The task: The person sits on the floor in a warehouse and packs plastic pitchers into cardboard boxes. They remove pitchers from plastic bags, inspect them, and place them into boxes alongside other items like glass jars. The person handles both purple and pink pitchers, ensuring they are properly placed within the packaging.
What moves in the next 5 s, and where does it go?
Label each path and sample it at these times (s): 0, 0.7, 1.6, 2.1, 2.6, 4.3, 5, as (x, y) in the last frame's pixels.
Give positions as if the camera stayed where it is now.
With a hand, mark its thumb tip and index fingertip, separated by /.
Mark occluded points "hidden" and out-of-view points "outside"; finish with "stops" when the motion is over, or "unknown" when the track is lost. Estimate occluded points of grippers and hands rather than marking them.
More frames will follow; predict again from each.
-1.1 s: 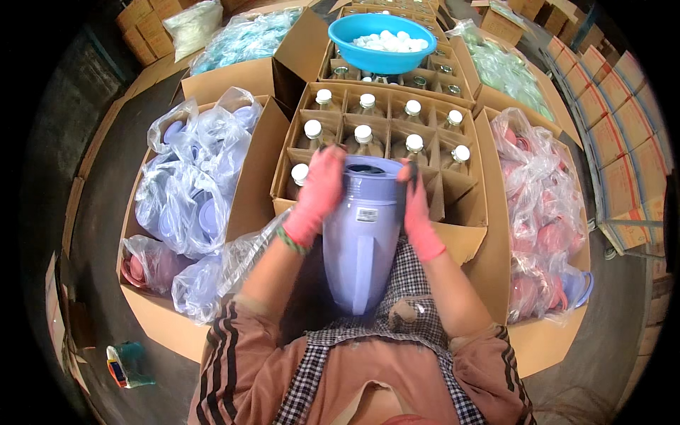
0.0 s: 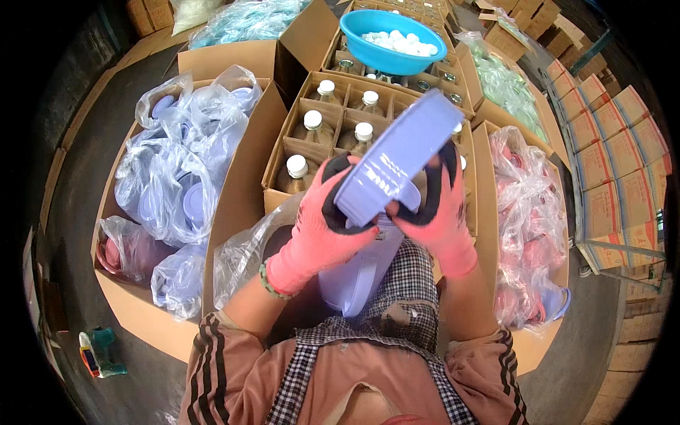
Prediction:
purple plastic pitcher body: (359, 266) (359, 266) (359, 266) (359, 266) (359, 266) (366, 253) (372, 248)
round purple screw cap with black center: (398, 157) (298, 130) (232, 173) (229, 139) (269, 174) (383, 188) (385, 188)
silver glass vacuum liner: hidden hidden (430, 96) (349, 94) (373, 157) hidden hidden
left hand: (370, 227)/(364, 174) (283, 159)/(285, 154) (264, 155)/(281, 141) (269, 116)/(300, 107) (303, 169)/(324, 157) (343, 223)/(354, 161) (340, 165)/(349, 164)
right hand: (383, 202)/(424, 139) (378, 173)/(364, 175) (525, 105)/(525, 107) (412, 170)/(403, 146) (401, 178)/(407, 140) (402, 237)/(418, 191) (434, 161)/(404, 157)

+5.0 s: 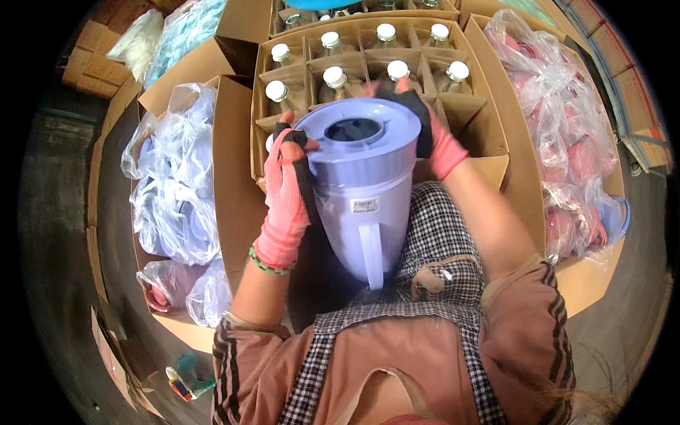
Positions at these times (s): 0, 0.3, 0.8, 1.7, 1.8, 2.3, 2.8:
purple plastic pitcher body: (363, 216) (357, 221) (354, 220) (353, 189) (352, 189) (349, 187) (348, 183)
round purple screw cap with black center: (356, 138) (341, 141) (342, 145) (326, 100) (326, 106) (327, 104) (320, 72)
left hand: (277, 145)/(303, 130) (257, 126)/(282, 115) (269, 160)/(286, 123) (242, 97)/(279, 96) (247, 100)/(281, 104) (248, 98)/(289, 98) (262, 113)/(263, 64)
right hand: (408, 81)/(372, 91) (419, 88)/(393, 90) (408, 98)/(370, 98) (380, 57)/(359, 74) (380, 59)/(359, 77) (381, 64)/(359, 85) (384, 27)/(360, 43)

